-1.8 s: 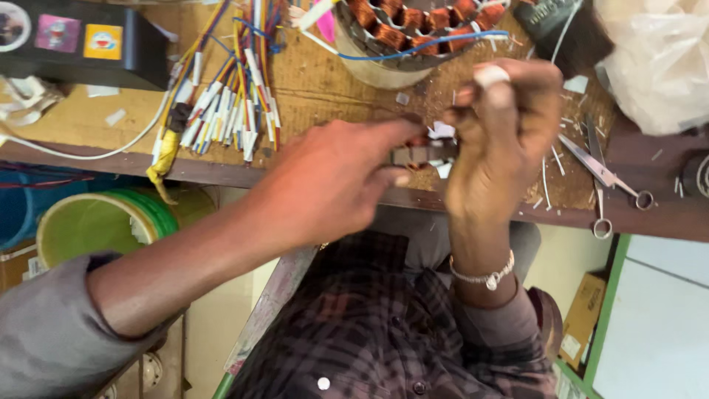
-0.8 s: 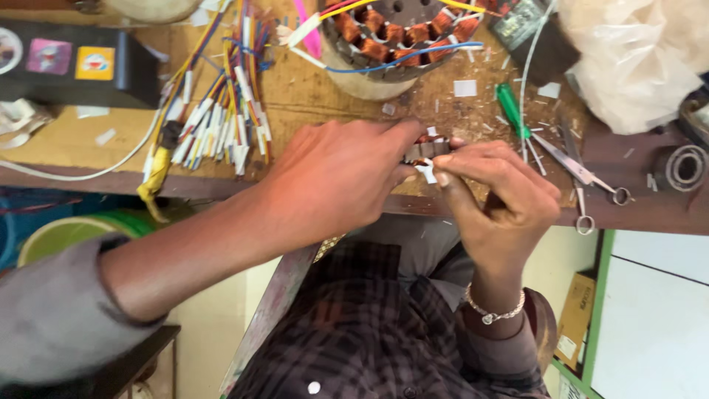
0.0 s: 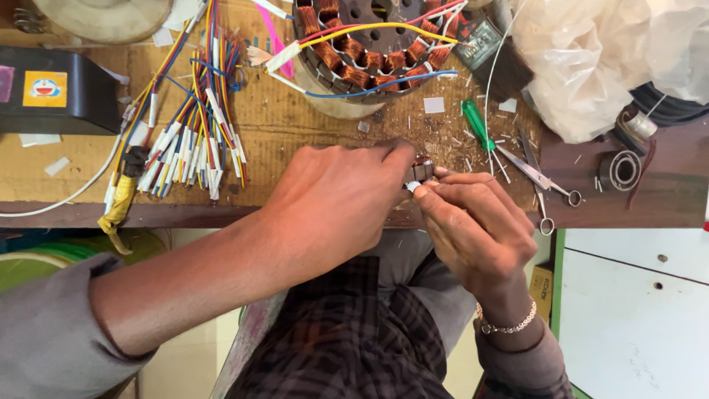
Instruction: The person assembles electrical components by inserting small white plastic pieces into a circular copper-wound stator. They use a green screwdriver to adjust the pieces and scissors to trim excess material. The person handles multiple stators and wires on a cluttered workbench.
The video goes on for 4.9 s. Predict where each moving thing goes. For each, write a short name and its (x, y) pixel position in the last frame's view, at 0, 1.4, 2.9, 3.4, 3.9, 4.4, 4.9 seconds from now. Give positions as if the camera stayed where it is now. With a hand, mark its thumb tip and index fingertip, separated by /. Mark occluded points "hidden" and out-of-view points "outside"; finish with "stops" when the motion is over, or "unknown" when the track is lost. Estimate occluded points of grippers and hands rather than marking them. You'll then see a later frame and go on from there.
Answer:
small copper-wound stator: (419, 172) (404, 146) (367, 197) (369, 200) (369, 194) (370, 190) (363, 185)
small white plastic piece: (413, 186) hidden (378, 215) (383, 223) (382, 226) (385, 211) hidden
left hand: (374, 204)/(384, 173) (374, 181)/(383, 143) (377, 223)/(349, 178) (385, 234)/(358, 188) (385, 235)/(358, 195) (383, 229)/(361, 197) (358, 226)/(338, 175)
right hand: (413, 199)/(423, 188) (416, 173)/(409, 158) (372, 222)/(395, 179) (375, 222)/(395, 179) (378, 221)/(394, 183) (378, 216)/(388, 187) (495, 167)/(504, 159)

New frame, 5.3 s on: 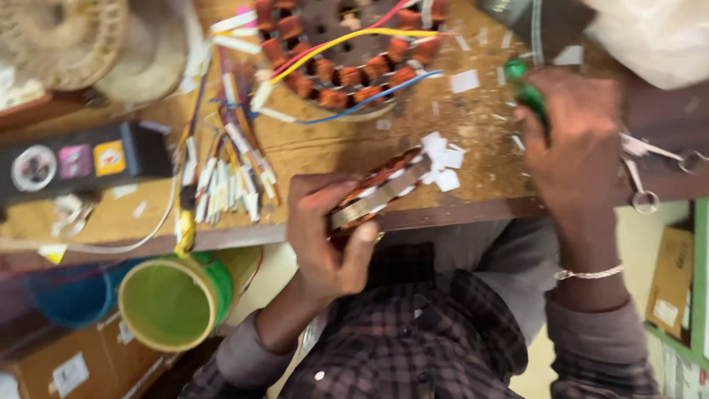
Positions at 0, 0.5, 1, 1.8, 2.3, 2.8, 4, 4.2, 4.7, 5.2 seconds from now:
small copper-wound stator: (377, 191) (367, 199) (383, 208) (372, 202) (369, 197) (388, 198) (385, 173) (385, 172) (396, 180) (405, 173)
green screwdriver: (534, 105) (598, 98) (571, 201) (516, 249) (482, 253) (488, 251) (502, 227) (503, 211) (502, 229) (519, 230)
left hand: (371, 217)/(348, 183) (376, 226)/(340, 178) (415, 243)/(366, 201) (406, 232)/(355, 195) (400, 230)/(354, 191) (407, 230)/(381, 185) (396, 195)/(384, 147) (394, 193)/(387, 147) (405, 197)/(405, 154) (411, 194)/(407, 153)
right hand: (518, 103)/(529, 87) (600, 131)/(603, 105) (589, 206)/(591, 172) (504, 255)/(554, 217) (410, 229)/(436, 212) (436, 220)/(464, 202) (438, 200)/(466, 187) (438, 187)/(462, 182) (440, 194)/(465, 188) (452, 195)/(482, 191)

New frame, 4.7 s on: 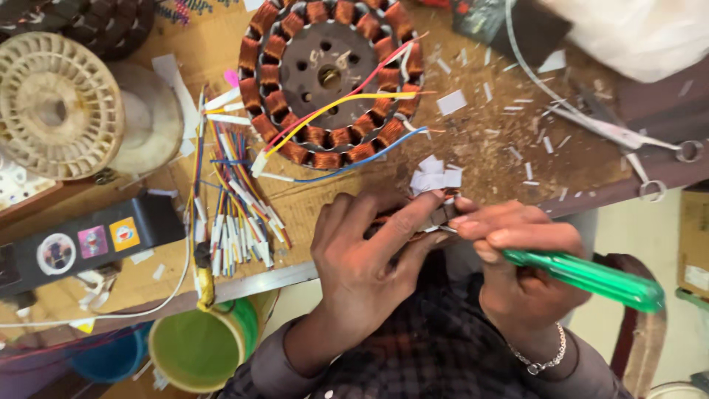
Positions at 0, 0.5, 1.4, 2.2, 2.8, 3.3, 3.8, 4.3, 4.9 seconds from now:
small copper-wound stator: (427, 219) (437, 213) (427, 208) (420, 222) (419, 227) (424, 236) (423, 243) (404, 233) (370, 227)
green screwdriver: (548, 263) (568, 262) (638, 231) (465, 121) (483, 149) stops
left hand: (437, 234)/(435, 193) (443, 230)/(438, 193) (424, 241)/(423, 187) (409, 243)/(412, 201) (406, 245)/(402, 198) (429, 241)/(429, 200) (420, 247)/(436, 210) (411, 237)/(365, 189) (367, 213)/(244, 165)
right hand: (478, 236)/(506, 228) (491, 235)/(525, 228) (583, 227)/(602, 212) (541, 173)/(541, 166) (451, 221)/(453, 230) (445, 216)/(453, 234) (448, 223)/(456, 239) (580, 236)/(571, 229) (601, 234)/(592, 230)

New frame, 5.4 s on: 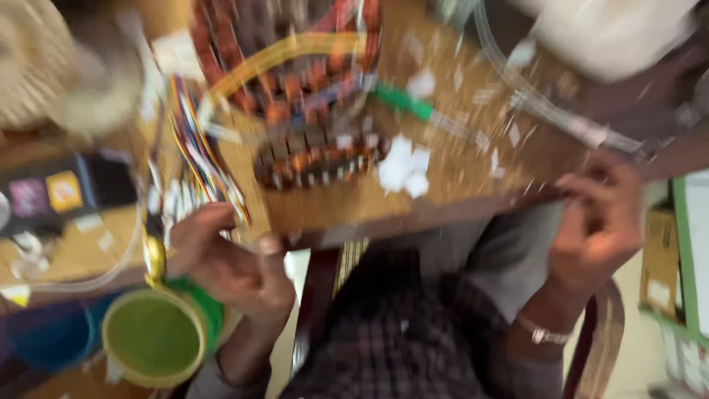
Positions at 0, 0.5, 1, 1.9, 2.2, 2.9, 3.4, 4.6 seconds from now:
steel scissors: (587, 133) (529, 141) (531, 130) (493, 233) (517, 232) (453, 247) (426, 249) (420, 236)
small white plastic piece: (417, 185) (396, 198) (384, 208) (408, 242) (451, 238) (419, 210) (414, 209) (410, 206)
left hand: (280, 233)/(236, 212) (391, 245)/(387, 196) (379, 234)/(380, 218) (402, 245)/(408, 232) (442, 243)/(449, 226) (412, 206)/(414, 199) (408, 202)/(409, 202) (404, 198)/(406, 198)
right hand: (577, 198)/(566, 181) (565, 173)/(575, 163) (544, 190)/(567, 155) (449, 275)/(442, 251) (465, 262)/(464, 235) (444, 321)/(418, 274) (430, 328)/(408, 285) (423, 310)/(404, 266)

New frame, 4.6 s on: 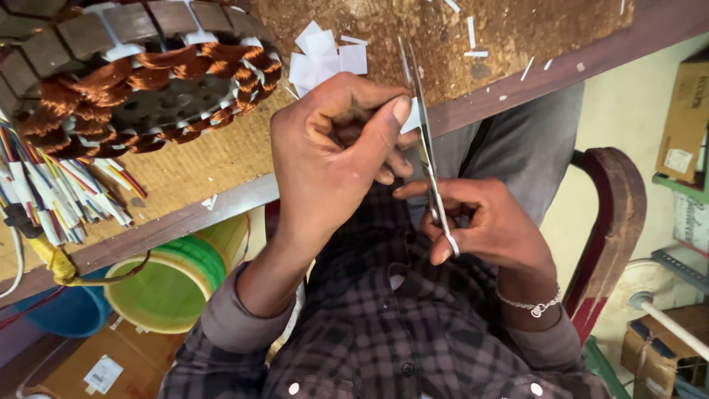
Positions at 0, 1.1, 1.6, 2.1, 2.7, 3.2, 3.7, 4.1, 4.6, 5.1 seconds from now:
steel scissors: (428, 161) outside (703, 80) (458, 155) (457, 153) (535, 107) outside outside stops
small white plastic piece: (411, 115) (509, 165) (497, 120) (466, 114) (451, 114) (399, 149) (408, 240) (424, 173) (451, 173) (426, 180)
left hand: (400, 101)/(404, 101) (496, 177)/(509, 153) (477, 122)/(488, 99) (457, 99)/(459, 95) (446, 95)/(446, 102) (401, 161)/(388, 109) (383, 246)/(373, 237) (386, 204)/(384, 203) (435, 183)/(428, 174) (413, 184)/(418, 177)
right hand: (427, 263)/(404, 199) (512, 167)/(548, 139) (530, 162)/(537, 88) (452, 280)/(421, 205) (447, 262)/(430, 208) (577, 198)/(617, 125) (597, 41)/outside (445, 169)/(458, 138) (469, 171)/(468, 165) (436, 191)/(446, 175)

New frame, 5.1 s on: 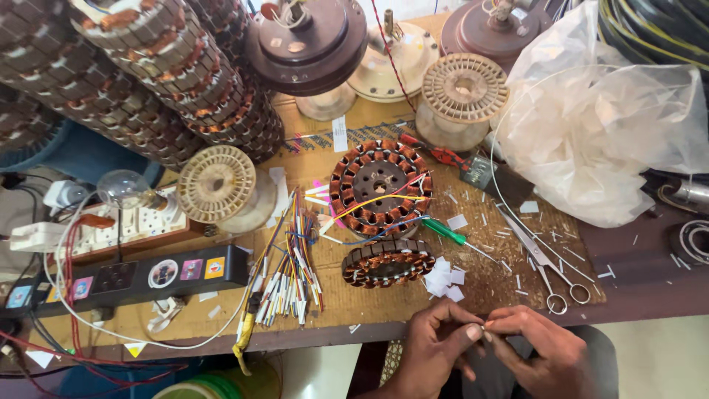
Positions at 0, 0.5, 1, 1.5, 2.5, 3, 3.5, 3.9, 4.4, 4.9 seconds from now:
small white plastic piece: (483, 327) (482, 321) (478, 309) (465, 313) (440, 322) hidden hidden hidden hidden hidden
left hand: (477, 327)/(478, 325) (469, 327)/(469, 323) (476, 325)/(470, 315) (491, 336)/(488, 326) (430, 325)/(429, 322) (424, 327)/(423, 322) (445, 339)/(439, 328) (452, 330)/(454, 326) (439, 330)/(439, 328) (435, 317)/(433, 314)
right hand: (488, 334)/(495, 323) (490, 321)/(487, 306) (483, 306)/(480, 297) (493, 316)/(497, 292) (451, 325)/(453, 315) (439, 333)/(443, 326) (451, 341)/(461, 335) (460, 337)/(464, 330) (455, 338)/(460, 325) (447, 314)/(447, 308)

